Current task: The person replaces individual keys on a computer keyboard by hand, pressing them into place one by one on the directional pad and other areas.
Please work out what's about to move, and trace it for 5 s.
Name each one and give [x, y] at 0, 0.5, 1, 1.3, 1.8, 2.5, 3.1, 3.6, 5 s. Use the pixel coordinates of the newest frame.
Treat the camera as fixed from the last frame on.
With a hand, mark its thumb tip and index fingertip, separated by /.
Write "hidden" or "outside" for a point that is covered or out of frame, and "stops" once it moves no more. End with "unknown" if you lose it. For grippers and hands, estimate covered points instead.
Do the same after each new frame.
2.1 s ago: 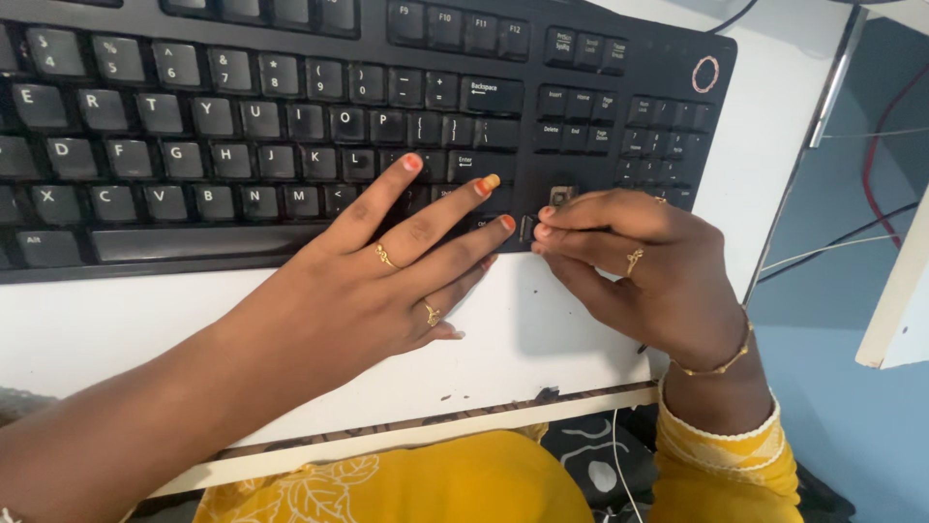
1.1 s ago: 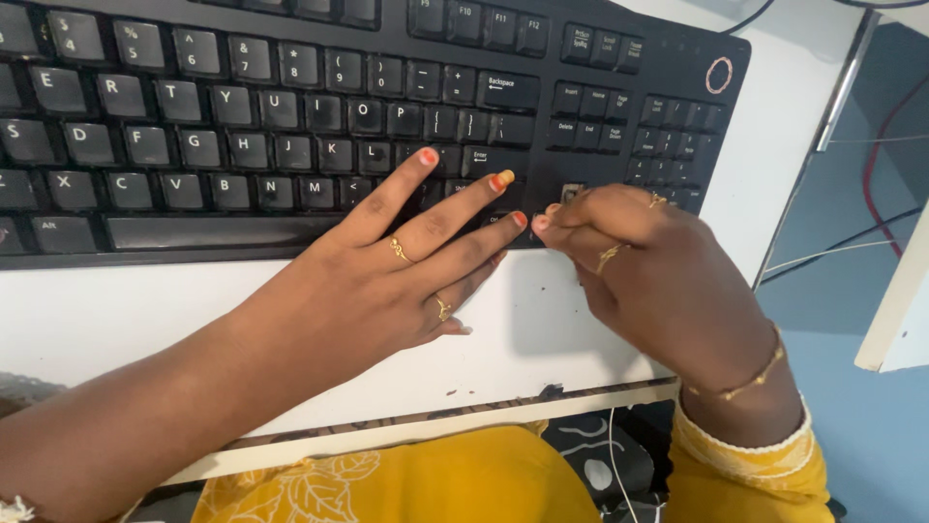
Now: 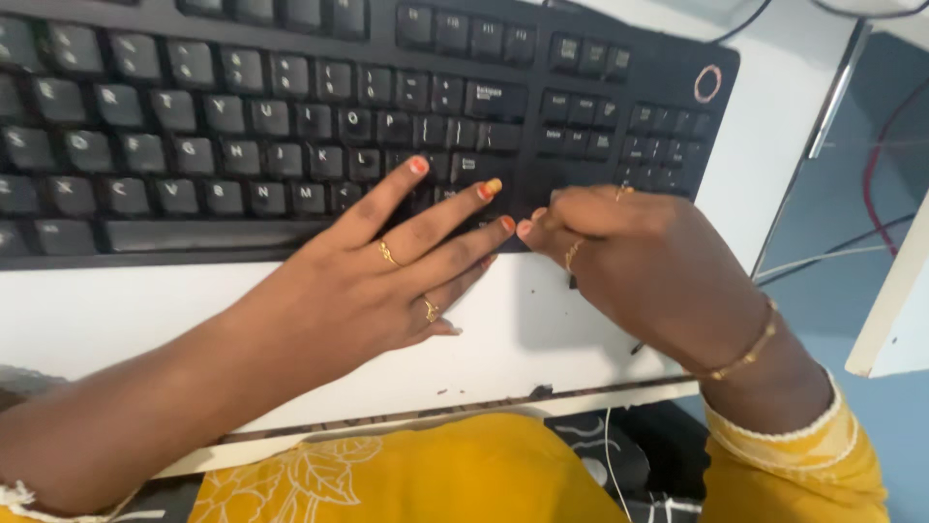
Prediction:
left hand: [445, 334]/[472, 252] [425, 322]/[501, 290] [509, 349]/[550, 268] [516, 277]/[568, 269] [530, 279]/[537, 265] [480, 303]/[589, 167] [491, 299]/[589, 169] [485, 297]/[589, 176] [486, 300]/[590, 188]
right hand: [530, 240]/[565, 247] [590, 381]/[567, 360] [561, 362]/[571, 340] [570, 301]/[585, 283] [524, 293]/[539, 287] [482, 272]/[537, 226] [503, 246]/[535, 247] [505, 243]/[537, 248] [497, 276]/[539, 251]

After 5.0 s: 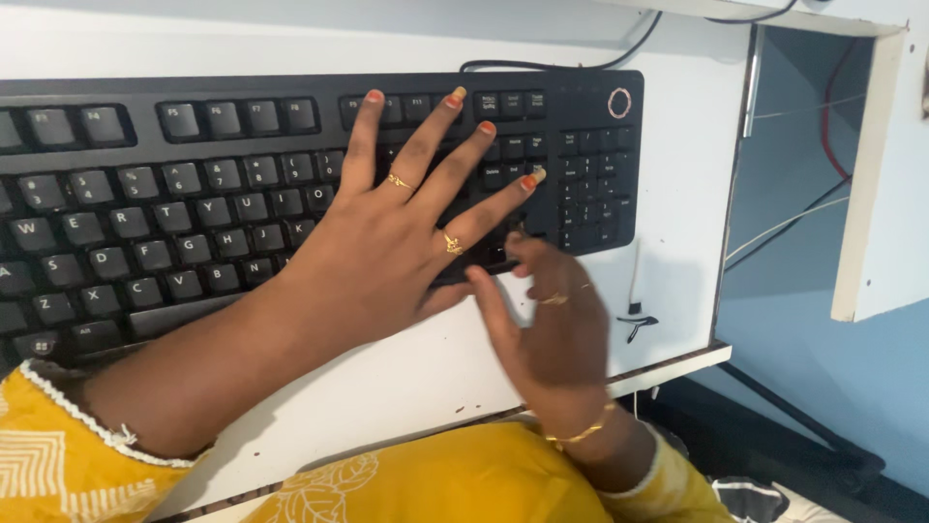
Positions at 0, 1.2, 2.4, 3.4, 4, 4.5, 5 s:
left hand: [475, 296]/[533, 180] [489, 292]/[538, 187] [509, 279]/[594, 231] [545, 249]/[574, 166] [540, 243]/[576, 169] [539, 248]/[573, 171] [526, 242]/[571, 179]
right hand: [481, 273]/[510, 244] [498, 249]/[527, 255] [566, 349]/[569, 334] [563, 247]/[564, 211] [589, 223]/[580, 202] [573, 232]/[566, 217] [553, 243]/[569, 195]

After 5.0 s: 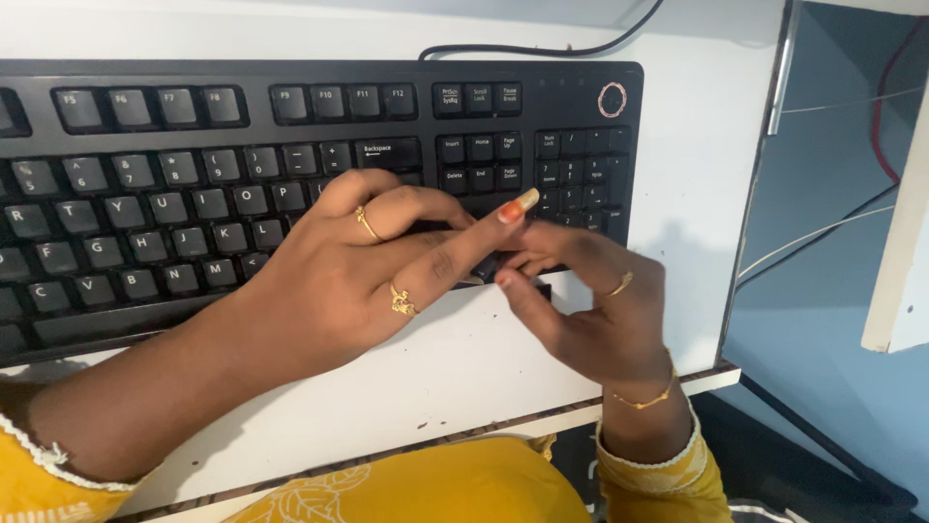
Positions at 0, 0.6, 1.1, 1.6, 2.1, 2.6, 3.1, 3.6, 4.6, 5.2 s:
left hand: [461, 279]/[506, 215] [454, 274]/[502, 194] [462, 293]/[503, 214] [474, 296]/[500, 213] [477, 307]/[487, 178] [426, 226]/[459, 126] [430, 250]/[470, 158] [438, 260]/[486, 175] [397, 175]/[320, 67] [407, 171]/[315, 56]
right hand: [504, 274]/[519, 223] [513, 274]/[510, 236] [510, 283]/[515, 256] [512, 275]/[514, 248] [494, 302]/[504, 273] [507, 266]/[515, 239] [494, 262]/[491, 238] [490, 256]/[481, 243] [521, 253]/[488, 253] [510, 256]/[472, 253]

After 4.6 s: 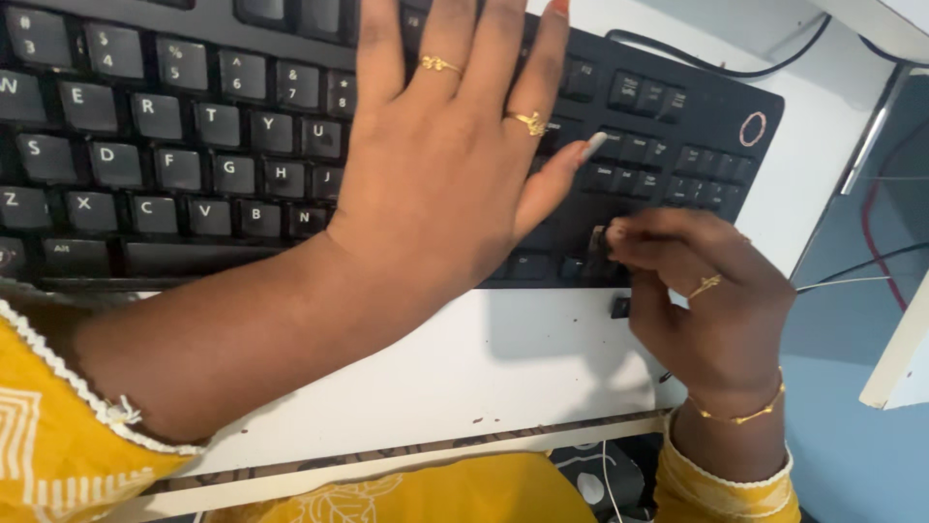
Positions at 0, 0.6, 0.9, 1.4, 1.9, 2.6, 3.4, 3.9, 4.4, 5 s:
left hand: [571, 144]/[539, 11] [580, 142]/outside [581, 142]/[542, 2] [577, 143]/[549, 10] [577, 155]/[550, 23] [576, 156]/[553, 26] [579, 156]/[556, 26] [579, 160]/[556, 26] [579, 156]/[555, 26] [545, 296]/[647, 275]
right hand: [647, 250]/[625, 243] [637, 251]/[612, 240] [613, 276]/[596, 247] [613, 251]/[618, 251] [626, 271]/[635, 251] [631, 302]/[632, 273] [634, 288]/[624, 258] [588, 261]/[615, 259] [755, 264]/[732, 254] [699, 395]/[710, 370]

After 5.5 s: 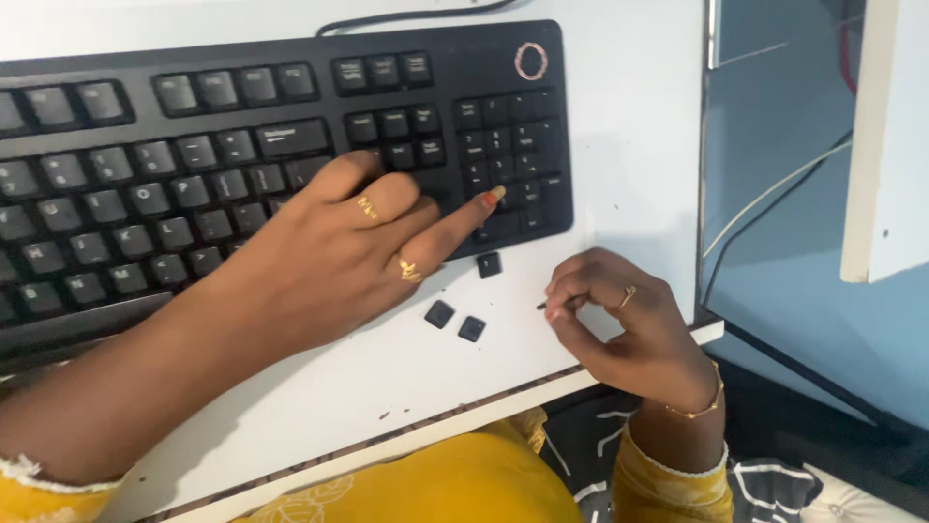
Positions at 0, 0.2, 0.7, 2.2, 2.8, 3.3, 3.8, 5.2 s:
black snap hair clip: [552, 304] [527, 312] [541, 336] hidden hidden [443, 231] [443, 222] [498, 291]
left hand: [419, 255]/[481, 190] [413, 261]/[462, 190] [409, 272]/[420, 227] [390, 283]/[322, 80] [382, 303]/[357, 113] [382, 293]/[360, 117] [380, 293]/[362, 117] [391, 301]/[387, 131]
right hand: [556, 314]/[549, 303] [530, 336]/[535, 320] [536, 360]/[529, 341] [411, 234]/[412, 213] [411, 247]/[394, 221] [424, 250]/[448, 256] [433, 247]/[463, 256] [407, 291]/[432, 260]

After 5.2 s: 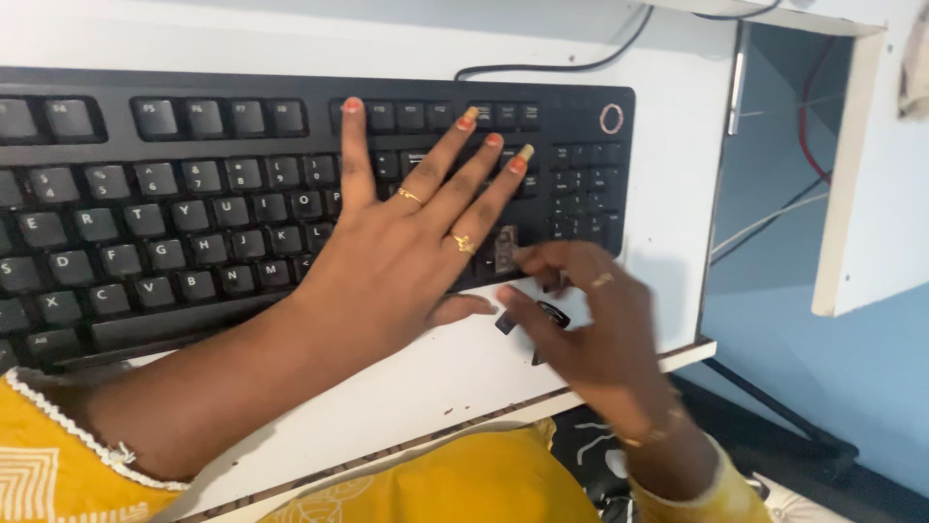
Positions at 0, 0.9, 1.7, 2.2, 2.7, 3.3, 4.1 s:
left hand: [485, 308]/[512, 165] [482, 299]/[510, 167] [472, 300]/[495, 172] [483, 294]/[497, 169] [477, 283]/[566, 243] [506, 300]/[577, 210] [478, 294]/[470, 170]
right hand: [502, 300]/[524, 275] [484, 266]/[522, 265] [469, 284]/[494, 250] [470, 275]/[499, 262] [602, 328]/[615, 316] [542, 313]/[546, 296] [509, 232]/[512, 230]

